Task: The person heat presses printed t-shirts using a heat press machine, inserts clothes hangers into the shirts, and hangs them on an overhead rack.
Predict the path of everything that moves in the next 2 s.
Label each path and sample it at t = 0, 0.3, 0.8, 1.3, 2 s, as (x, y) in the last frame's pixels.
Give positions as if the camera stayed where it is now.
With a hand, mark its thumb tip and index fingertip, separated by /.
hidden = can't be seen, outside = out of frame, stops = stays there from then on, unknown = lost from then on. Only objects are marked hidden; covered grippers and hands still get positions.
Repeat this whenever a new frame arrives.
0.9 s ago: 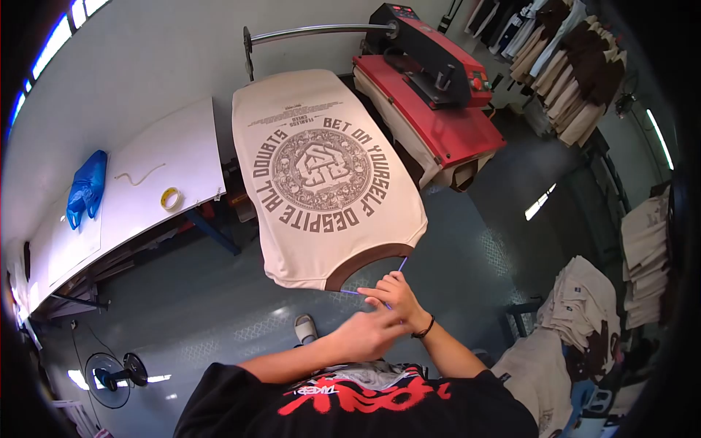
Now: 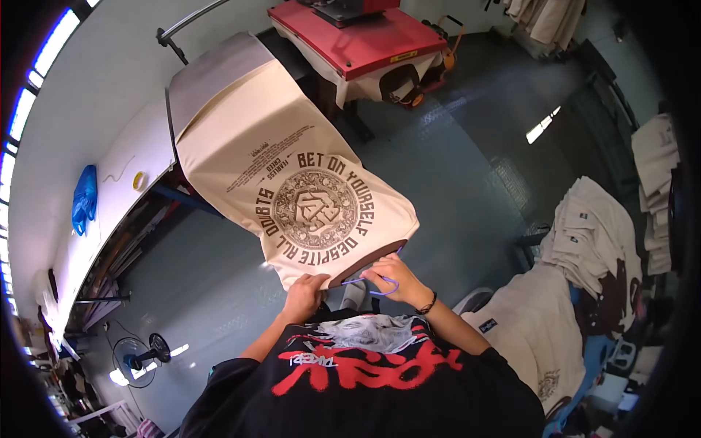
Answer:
beige printed t-shirt with brown collar: (298, 186) (295, 192) (290, 199) (309, 219) (514, 77)
purple clothes hanger: (378, 278) (380, 291) (384, 293) (406, 239) outside
left hand: (319, 290)/(328, 277) (322, 308)/(330, 295) (329, 314)/(334, 304) (346, 254)/(346, 254) (483, 0)/(472, 4)
right hand: (367, 275)/(367, 278) (371, 291)/(371, 290) (371, 292)/(374, 294) (398, 233)/(402, 244) (597, 57)/(594, 58)

